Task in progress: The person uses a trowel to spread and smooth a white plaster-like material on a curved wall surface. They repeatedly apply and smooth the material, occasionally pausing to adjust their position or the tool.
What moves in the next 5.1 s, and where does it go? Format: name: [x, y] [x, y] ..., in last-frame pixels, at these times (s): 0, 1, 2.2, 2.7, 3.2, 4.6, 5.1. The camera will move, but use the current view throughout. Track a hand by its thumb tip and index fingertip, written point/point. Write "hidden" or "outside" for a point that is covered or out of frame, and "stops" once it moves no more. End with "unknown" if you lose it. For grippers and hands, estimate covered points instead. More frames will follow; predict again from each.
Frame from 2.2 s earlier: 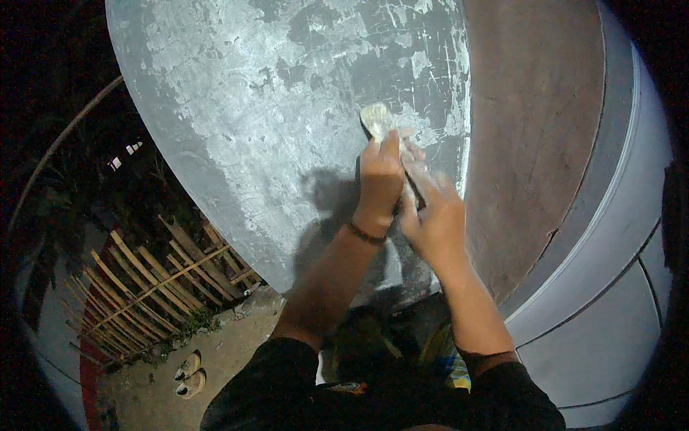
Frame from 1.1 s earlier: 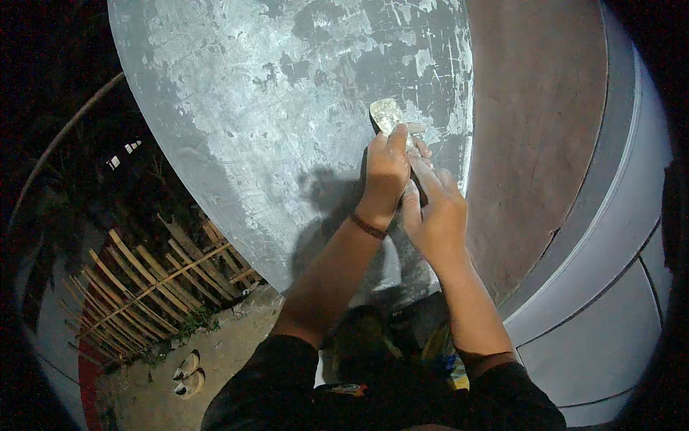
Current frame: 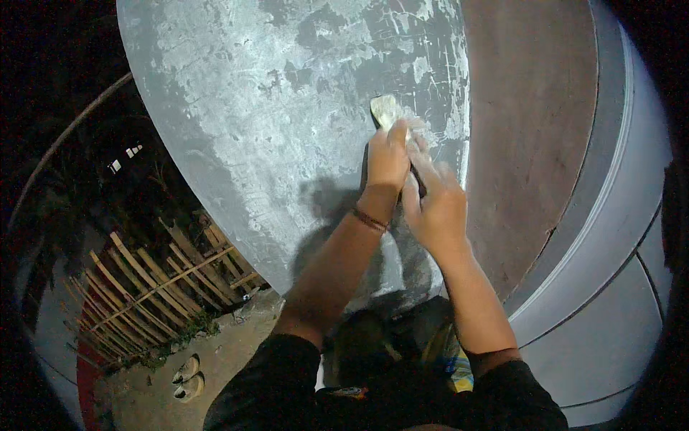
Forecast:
metal putty knife with dark handle: [404, 140] [410, 130] [409, 126] [400, 94] [393, 116] [362, 106] [359, 132]
left hand: [399, 113]/[419, 121] [407, 106]/[426, 114] [404, 97]/[424, 106] [396, 82]/[419, 90] [388, 104]/[408, 116] [355, 95]/[382, 100] [347, 101]/[374, 106]
right hand: [412, 175]/[415, 146] [423, 168]/[421, 135] [421, 162]/[419, 131] [415, 144]/[413, 113] [407, 170]/[403, 138] [380, 161]/[375, 122] [370, 168]/[364, 129]

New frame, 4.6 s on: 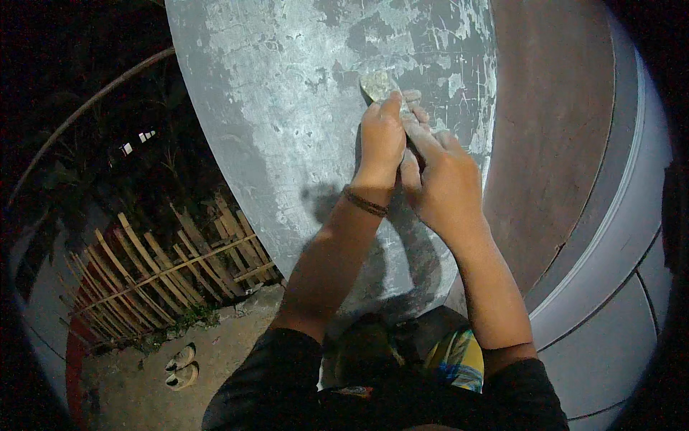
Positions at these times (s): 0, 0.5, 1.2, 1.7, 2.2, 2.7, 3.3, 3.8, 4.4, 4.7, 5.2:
metal putty knife with dark handle: [399, 113] [395, 137] [379, 121] [401, 163] [418, 150] [412, 139] [415, 130] [424, 150] [424, 126] [425, 118] [426, 153]
left hand: [393, 102]/[416, 110] [385, 107]/[408, 115] [368, 93]/[393, 99] [397, 140]/[412, 150] [415, 130]/[435, 143] [409, 122]/[429, 136] [406, 116]/[428, 127] [418, 125]/[438, 142] [416, 113]/[436, 126] [416, 105]/[437, 116] [423, 129]/[440, 146]
right hand: [414, 167]/[412, 129] [404, 173]/[402, 135] [389, 170]/[388, 126] [404, 208]/[407, 169] [425, 195]/[428, 160] [422, 194]/[423, 154] [422, 185]/[424, 147] [428, 192]/[433, 158] [427, 180]/[432, 143] [428, 170]/[431, 132] [429, 192]/[435, 159]

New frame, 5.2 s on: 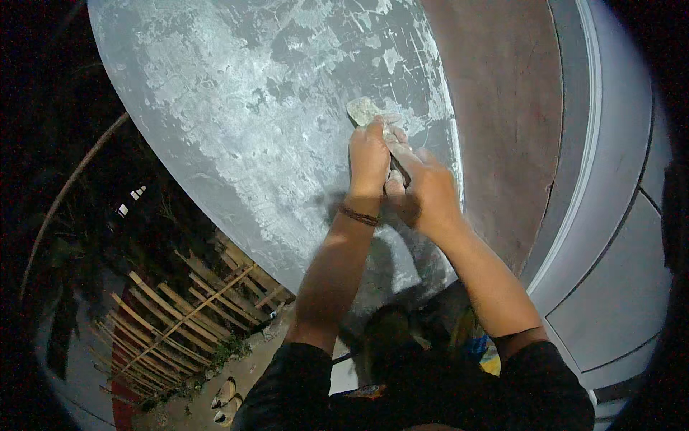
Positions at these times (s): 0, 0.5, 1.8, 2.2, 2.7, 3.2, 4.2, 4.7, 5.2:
metal putty knife with dark handle: [384, 135] [378, 108] [407, 143] [412, 133] [416, 133] [409, 108] [443, 215] [455, 135] [448, 132]
left hand: [375, 113]/[398, 123] [368, 97]/[390, 108] [400, 122]/[418, 137] [408, 113]/[424, 125] [410, 115]/[426, 130] [403, 89]/[420, 99] [420, 179]/[413, 171] [394, 81]/[404, 51] [393, 85]/[406, 51]
right hand: [395, 172]/[393, 137] [393, 153]/[389, 115] [419, 177]/[419, 148] [421, 169]/[421, 140] [424, 166]/[425, 137] [419, 145]/[419, 114] [454, 255]/[460, 224] [463, 166]/[464, 144] [458, 167]/[459, 148]

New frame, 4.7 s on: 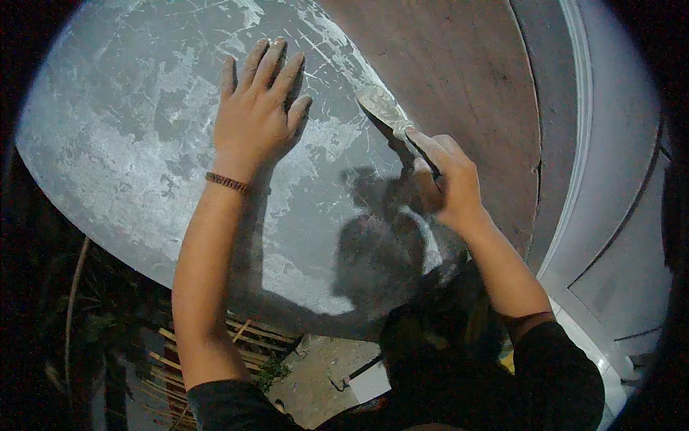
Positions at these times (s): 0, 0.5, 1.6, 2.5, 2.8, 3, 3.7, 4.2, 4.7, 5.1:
metal putty knife with dark handle: [399, 127] [395, 123] [387, 115] [385, 102] [384, 101] [389, 111] [383, 100] [366, 77] [386, 103] [373, 79]
left hand: [302, 94]/[299, 54] [304, 98]/[301, 53] [306, 102]/[308, 67] stops
right hand: [420, 162]/[415, 135] [418, 161]/[414, 139] [412, 144]/[406, 124] [414, 141]/[408, 120] [412, 138]/[406, 115] [408, 134]/[401, 111] [401, 127]/[395, 105] [396, 115]/[392, 94] [401, 127]/[398, 107] [395, 111]/[393, 89]

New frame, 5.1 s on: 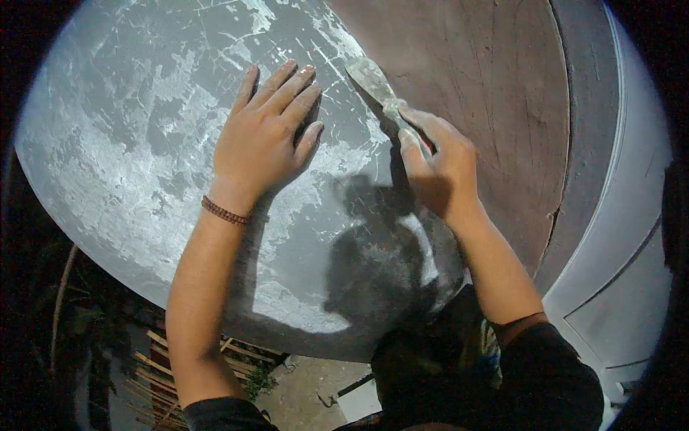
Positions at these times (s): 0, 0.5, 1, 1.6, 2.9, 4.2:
metal putty knife with dark handle: [389, 102] [400, 136] [411, 147] [403, 135] [405, 142] [431, 191]
right hand: [410, 141]/[409, 115] [415, 167]/[413, 146] [426, 179]/[426, 157] [423, 167]/[420, 146] [422, 176]/[421, 149] [442, 216]/[442, 198]

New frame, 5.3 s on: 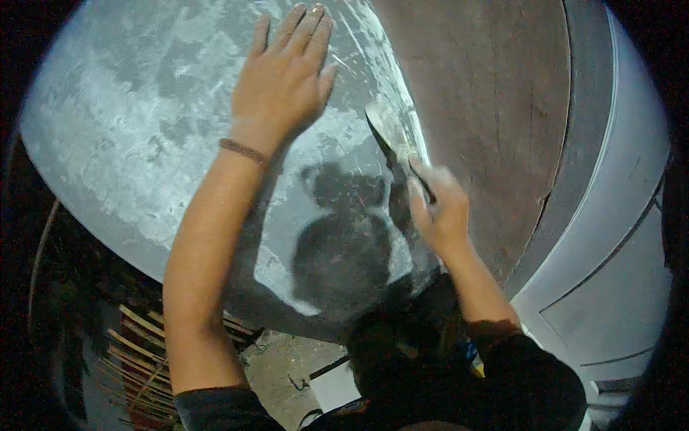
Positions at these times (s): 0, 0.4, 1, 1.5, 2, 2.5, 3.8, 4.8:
metal putty knife with dark handle: [403, 150] [412, 177] [346, 29] [337, 12] outside outside outside [345, 20]
left hand: [334, 66]/[333, 21] [294, 41]/outside [254, 25]/outside unknown
right hand: [417, 188]/[416, 164] [427, 206]/[424, 186] [372, 58]/[368, 38] [357, 32]/[355, 16] outside outside outside [363, 32]/[355, 15]

